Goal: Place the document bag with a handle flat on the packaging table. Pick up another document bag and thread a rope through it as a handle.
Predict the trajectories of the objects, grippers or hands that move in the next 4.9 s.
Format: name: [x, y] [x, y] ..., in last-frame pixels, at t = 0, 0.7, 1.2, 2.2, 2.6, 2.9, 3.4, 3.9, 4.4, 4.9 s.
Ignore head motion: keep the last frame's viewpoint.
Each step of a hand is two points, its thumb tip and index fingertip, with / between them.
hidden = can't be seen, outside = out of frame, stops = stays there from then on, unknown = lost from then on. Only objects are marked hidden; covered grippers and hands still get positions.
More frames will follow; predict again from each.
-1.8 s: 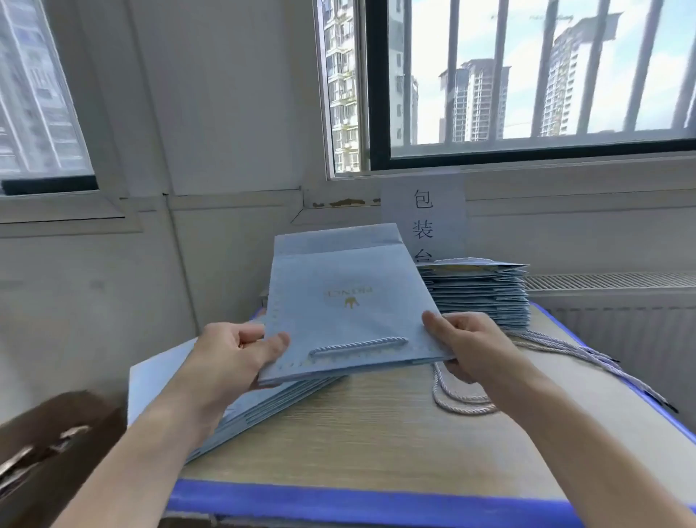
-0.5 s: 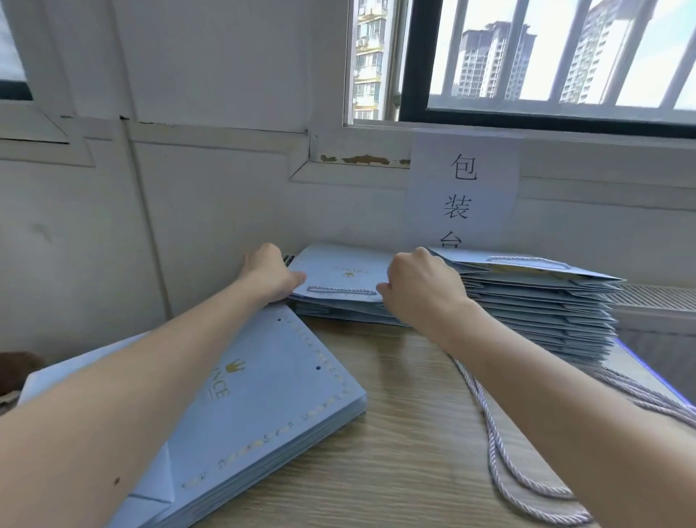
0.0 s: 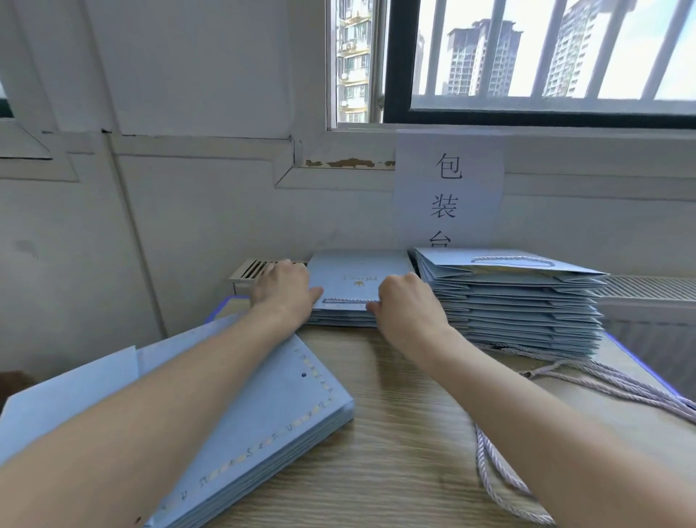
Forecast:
light blue paper bag with rope handle: [359, 278] [357, 279] [357, 283] [356, 288] [359, 294] [362, 288] [534, 474] stops
light blue paper bag with gold crown: [185, 408] [185, 408] [185, 408] [185, 408] [185, 408] [185, 408] [113, 492] outside hidden hidden
left hand: [319, 282]/[299, 287] [333, 306]/[311, 309] [329, 302]/[308, 310] [345, 306]/[306, 316] [348, 317]/[313, 306] [345, 297]/[310, 295] [312, 475]/[268, 387] outside/[292, 500] [520, 470]/[486, 328] outside/[486, 401]
right hand: [372, 303]/[393, 313] [389, 310]/[389, 309] [392, 314]/[385, 305] [398, 314]/[386, 310] [400, 319]/[387, 307] [400, 317]/[399, 326] [440, 372]/[431, 387] [408, 449]/[385, 360] [496, 497]/[487, 471] outside/[459, 418]

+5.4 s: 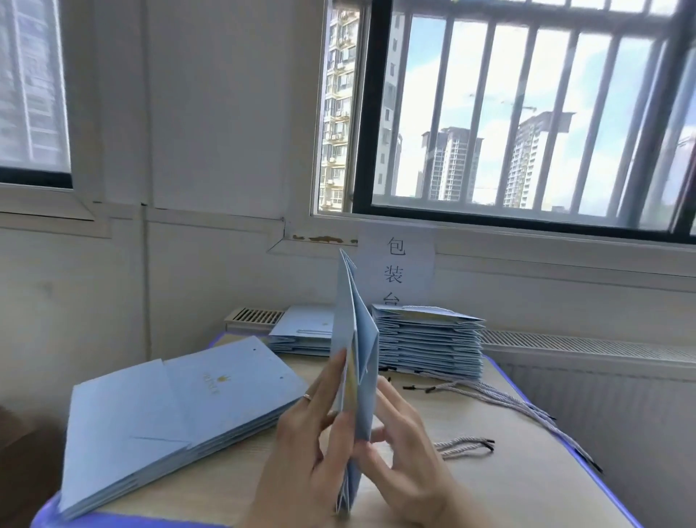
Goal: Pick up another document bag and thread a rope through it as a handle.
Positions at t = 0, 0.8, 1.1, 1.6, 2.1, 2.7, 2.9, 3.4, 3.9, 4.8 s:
light blue paper bag with gold crown: [356, 370] [325, 368] [296, 358] [315, 349] [318, 345] [318, 347] [317, 346] [320, 345] [320, 345] [344, 341]
twisted silver rope with black tips: [448, 444] [448, 444] [448, 444] [448, 444] [405, 439] [408, 428] [399, 437] [398, 439] [397, 452] [404, 443]
left hand: [349, 405]/[357, 349] [307, 386]/[332, 367] [293, 388]/[309, 371] [314, 377]/[333, 365] [317, 376]/[336, 366] [306, 369]/[330, 368] [308, 367]/[317, 331] [312, 368]/[325, 337] [317, 368]/[329, 344] [334, 353]/[345, 336]
right hand: [354, 427]/[341, 368] [354, 406]/[342, 414] [374, 404]/[351, 384] [380, 385]/[388, 397] [389, 384]/[389, 388] [379, 352]/[366, 358] [376, 342]/[368, 360] [373, 351]/[365, 350] [349, 348]/[348, 349] [361, 346]/[354, 342]

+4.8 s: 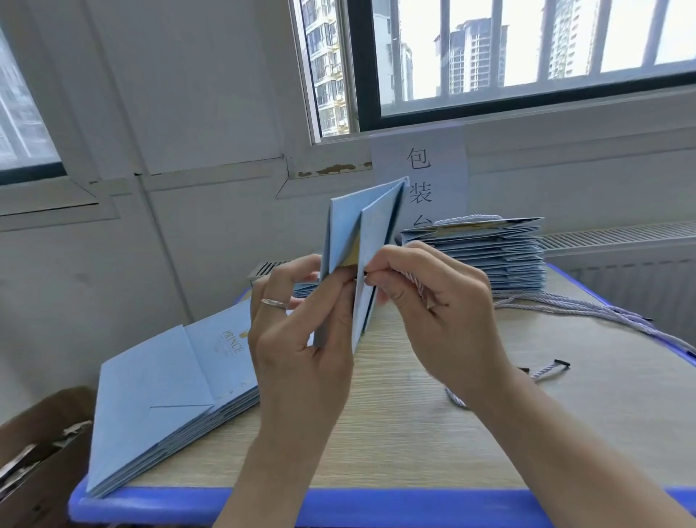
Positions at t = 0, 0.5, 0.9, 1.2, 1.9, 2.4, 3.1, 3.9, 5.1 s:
light blue paper bag with gold crown: [359, 267] [362, 275] [332, 292] [328, 291] [336, 295] [341, 293] [348, 291] [349, 292] [341, 289]
twisted silver rope with black tips: [451, 381] hidden [405, 325] [434, 286] [445, 297] [448, 291] [447, 291] [444, 302] [513, 294]
left hand: [344, 281]/[354, 257] [354, 274]/[353, 245] [335, 326]/[352, 319] [341, 347]/[354, 339] [366, 367]/[373, 361] [372, 378]/[377, 363] [380, 387]/[375, 389] [370, 389]/[385, 365] [352, 328]/[340, 320]
right hand: [380, 268]/[369, 265] [373, 273]/[370, 264] [374, 333]/[406, 346] [401, 274]/[413, 338] [400, 362]/[395, 351] [385, 352]/[389, 340] [390, 384]/[403, 369] [376, 386]/[408, 408] [397, 400]/[436, 410]

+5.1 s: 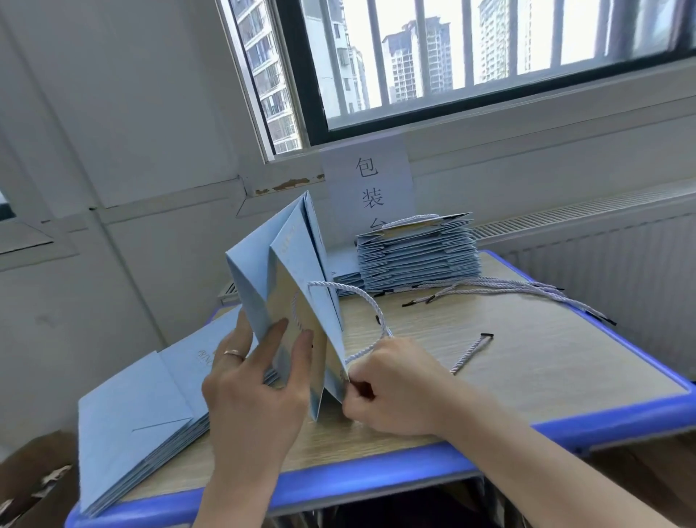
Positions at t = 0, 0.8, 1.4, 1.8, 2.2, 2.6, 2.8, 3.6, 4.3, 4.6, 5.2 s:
light blue paper bag with gold crown: [294, 299] [298, 300] [303, 293] [302, 293] [301, 293] [300, 295] [297, 295] [299, 291] [249, 235] [282, 255] [302, 295]
twisted silver rope with black tips: [364, 295] [344, 299] [332, 317] [328, 316] [330, 316] [327, 315] [326, 315] [322, 302] [245, 265] [291, 301] hidden
left hand: [303, 331]/[296, 326] [315, 332]/[326, 344] [332, 340]/[343, 348] [327, 341]/[332, 357] [329, 344]/[336, 357] [335, 346]/[342, 354] [332, 348]/[339, 353] [302, 339]/[308, 363] [173, 172]/[209, 186] [257, 187]/[257, 241] [281, 314]/[291, 318]
right hand: [353, 387]/[386, 390] [351, 384]/[388, 390] [348, 384]/[386, 394] [346, 383]/[387, 394] [345, 382]/[386, 391] [345, 381]/[386, 391] [347, 381]/[386, 392] [330, 387]/[394, 391] [280, 239]/[351, 252] [323, 322]/[353, 334] [328, 361]/[364, 366]

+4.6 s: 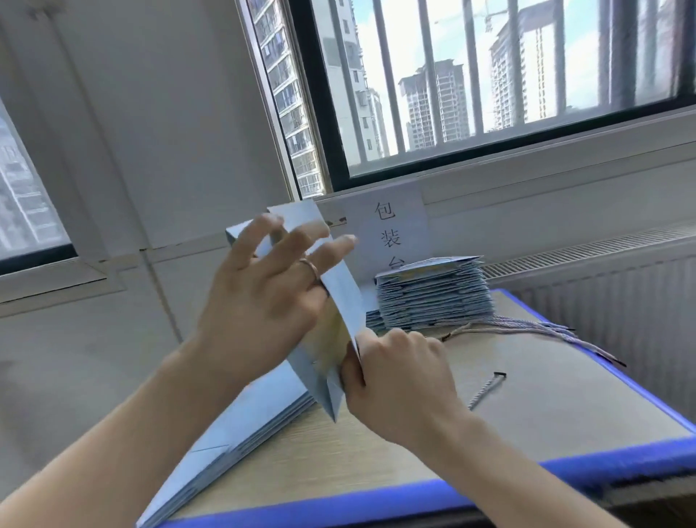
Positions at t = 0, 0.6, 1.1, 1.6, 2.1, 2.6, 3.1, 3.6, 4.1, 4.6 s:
light blue paper bag with gold crown: [318, 305] [331, 336] [323, 343] [322, 344] [316, 345] [310, 344] [329, 339] [339, 332] [331, 338] [331, 338]
twisted silver rope with black tips: [478, 397] [478, 397] [441, 423] [415, 395] [366, 402] [366, 404] [367, 403] [379, 366] [373, 344] [368, 352]
left hand: [300, 254]/[298, 294] [313, 352]/[322, 357] [303, 340]/[316, 354] [303, 331]/[323, 348] [306, 335]/[314, 313] [326, 331]/[302, 315] [327, 340]/[332, 325] [338, 367]/[351, 354] [340, 393]/[350, 402] [351, 403]/[368, 394]
right hand: [350, 361]/[375, 372] [353, 395]/[385, 401] [402, 345]/[405, 351] [371, 311]/[366, 313] [332, 314]/[330, 320] [326, 316]/[326, 324] [355, 380]/[372, 377] [390, 358]/[438, 375] [386, 348]/[390, 383] [379, 389]/[371, 394]

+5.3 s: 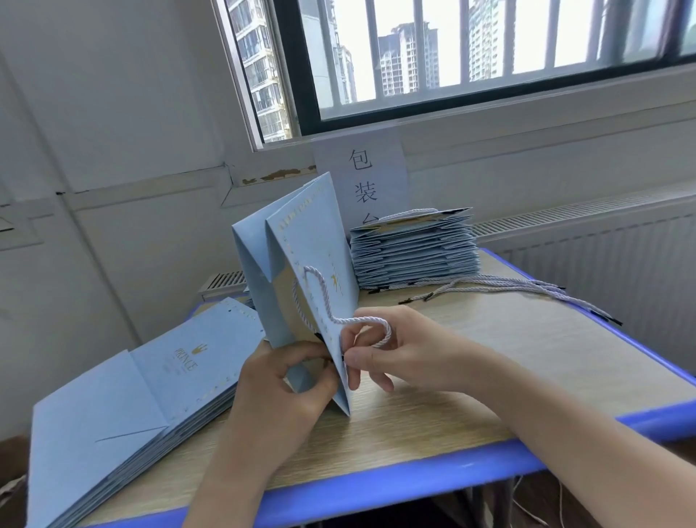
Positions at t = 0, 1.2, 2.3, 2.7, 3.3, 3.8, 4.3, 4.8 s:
light blue paper bag with gold crown: [304, 288] [320, 281] [319, 283] [313, 284] [320, 282] [317, 279] stops
twisted silver rope with black tips: [337, 319] [349, 315] [350, 310] [342, 304] [339, 311] [338, 313] [337, 316] [333, 315]
left hand: [335, 370]/[350, 359] [342, 369]/[357, 357] [346, 385]/[361, 387] [325, 348]/[336, 357] [329, 329]/[340, 322] [329, 333]/[338, 324] [320, 328]/[331, 328] [328, 334]/[337, 323]
right hand: [348, 355]/[352, 357] [348, 402]/[370, 399] [348, 410]/[369, 405] [361, 401]/[380, 409] [340, 381]/[392, 383] [351, 381]/[395, 385] stops

